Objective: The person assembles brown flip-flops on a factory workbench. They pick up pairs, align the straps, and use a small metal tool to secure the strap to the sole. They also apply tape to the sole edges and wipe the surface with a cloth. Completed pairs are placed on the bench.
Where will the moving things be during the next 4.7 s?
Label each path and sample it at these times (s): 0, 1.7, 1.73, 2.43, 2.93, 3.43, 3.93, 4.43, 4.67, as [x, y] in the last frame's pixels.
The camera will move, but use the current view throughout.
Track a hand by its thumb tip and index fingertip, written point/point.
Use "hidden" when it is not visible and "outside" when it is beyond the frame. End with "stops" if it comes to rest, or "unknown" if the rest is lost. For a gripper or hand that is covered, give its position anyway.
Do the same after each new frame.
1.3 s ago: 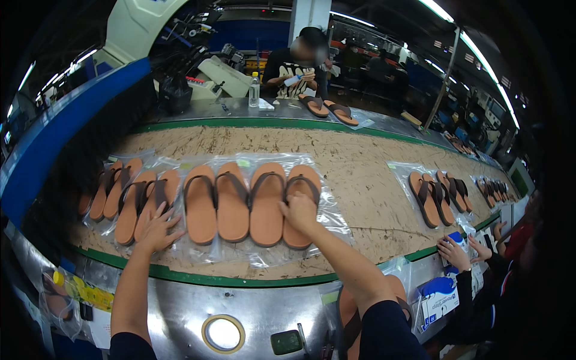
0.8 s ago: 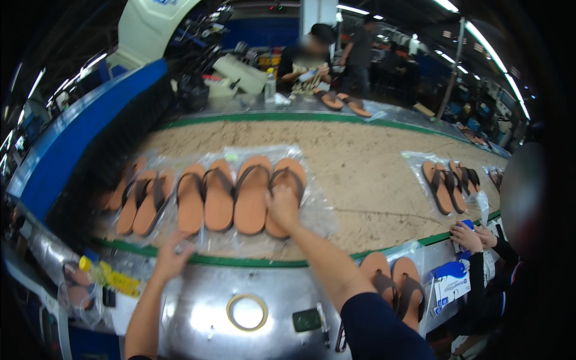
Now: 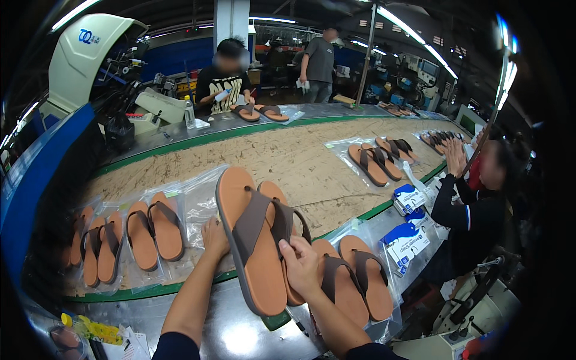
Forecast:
tan flip-flop with brown strap (left foot): [250, 241] [201, 290] [201, 289] [193, 285] [192, 288] [209, 288] [229, 270] [227, 274] [231, 272]
tan flip-flop with brown strap (right foot): [286, 236] [244, 278] [243, 276] [239, 270] [225, 309] stops
left hand: [232, 229]/[223, 222] [181, 294]/[179, 274] [180, 294]/[180, 274] [173, 301]/[173, 275] [179, 304]/[166, 279] [195, 305]/[177, 280] [161, 348]/[154, 343] outside outside/[132, 359]
right hand: [282, 243]/[281, 241] [269, 267]/[255, 261] [270, 267]/[255, 262] [283, 264]/[262, 252] [249, 282]/[248, 270] [243, 291]/[235, 276] [249, 284]/[244, 278] [249, 285]/[243, 276] [254, 289]/[251, 285]

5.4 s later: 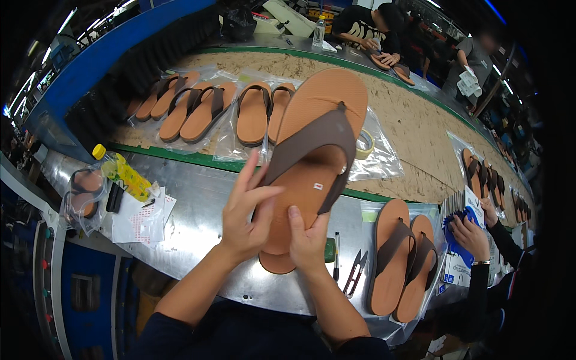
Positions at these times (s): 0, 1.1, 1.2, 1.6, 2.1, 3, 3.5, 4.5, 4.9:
tan flip-flop with brown strap (left foot): [313, 162] [240, 175] [243, 172] [251, 167] [290, 154] [338, 125] [338, 125] hidden hidden
tan flip-flop with brown strap (right foot): [276, 261] [317, 176] [323, 174] [344, 176] [379, 167] [417, 136] [362, 117] hidden hidden
tan flip-flop with brown strap (left foot): [253, 113] [253, 113] [253, 113] [253, 113] [253, 113] [253, 113] [253, 113] [302, 61] [279, 68]
tan flip-flop with brown strap (right foot): [280, 108] [280, 108] [280, 108] [280, 108] [280, 108] [280, 108] [280, 108] [350, 89] [372, 87]
roll of masking tape: [362, 144] [362, 144] [362, 144] [362, 144] [362, 144] [362, 153] [298, 184] [263, 151] [277, 116]
small red arrow sticker: [318, 186] hidden hidden hidden hidden hidden [346, 121] hidden hidden
left hand: [279, 199]/[278, 183] [228, 196]/[240, 191] [228, 191]/[246, 189] [250, 193]/[288, 188] [285, 160]/[311, 167] [361, 169]/[366, 158] [296, 203]/[299, 194] [273, 171]/[274, 164] [288, 137]/[289, 126]
right hand: [291, 208]/[325, 179] [323, 197]/[342, 171] [338, 194]/[341, 171] [336, 200]/[305, 190] [379, 190]/[359, 185] [431, 147]/[423, 147] [345, 148]/[349, 133] [346, 76]/[354, 69] [359, 102]/[369, 79]

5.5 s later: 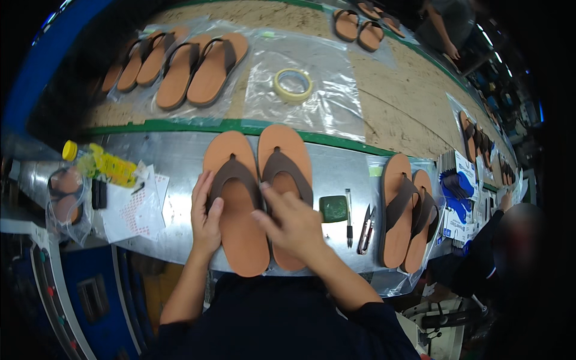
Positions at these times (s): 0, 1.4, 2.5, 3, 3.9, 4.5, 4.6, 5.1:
plastic bottle with yellow cap and label: [104, 165] [104, 165] [130, 209] [114, 210] [93, 169] stops
small white cloth: [141, 172] [219, 248] [225, 207] [219, 207] [259, 222] hidden hidden hidden
left hand: [220, 200]/[212, 174] [180, 238]/[185, 232] [135, 210]/[113, 185] [119, 208]/[107, 192] [106, 165]/[76, 173] [239, 148]/[248, 138] [234, 147]/[243, 136] [226, 145]/[238, 134]
right hand: [257, 214]/[266, 184] [219, 255]/[212, 252] [196, 235]/[195, 224] [184, 236]/[181, 223] [252, 225]/[251, 216] [248, 218]/[249, 205] [252, 205]/[253, 193] [248, 206]/[247, 199]

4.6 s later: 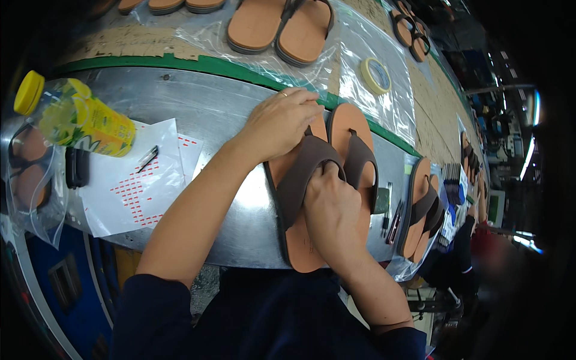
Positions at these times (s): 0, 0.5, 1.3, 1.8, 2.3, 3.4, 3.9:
tan flip-flop with brown strap (left foot): [299, 189] [298, 190] [285, 175] [288, 184] [291, 181] [319, 190] [258, 182]
tan flip-flop with brown strap (right foot): [354, 171] [354, 171] [354, 171] [354, 171] [352, 187] [381, 187] [381, 187]
small white cloth: hidden hidden [293, 252] [374, 225] hidden hidden [391, 196]
left hand: [310, 119]/[319, 108] [301, 114]/[315, 106] [293, 105]/[304, 96] [242, 159]/[236, 130] [294, 214]/[263, 182] [293, 234]/[269, 187] [178, 214]/[231, 173]
right hand: [320, 191]/[322, 178] [320, 194]/[321, 185] [298, 261]/[301, 246] [378, 232]/[382, 219] [351, 209]/[369, 184] [361, 210]/[363, 181] [389, 198]/[393, 191]

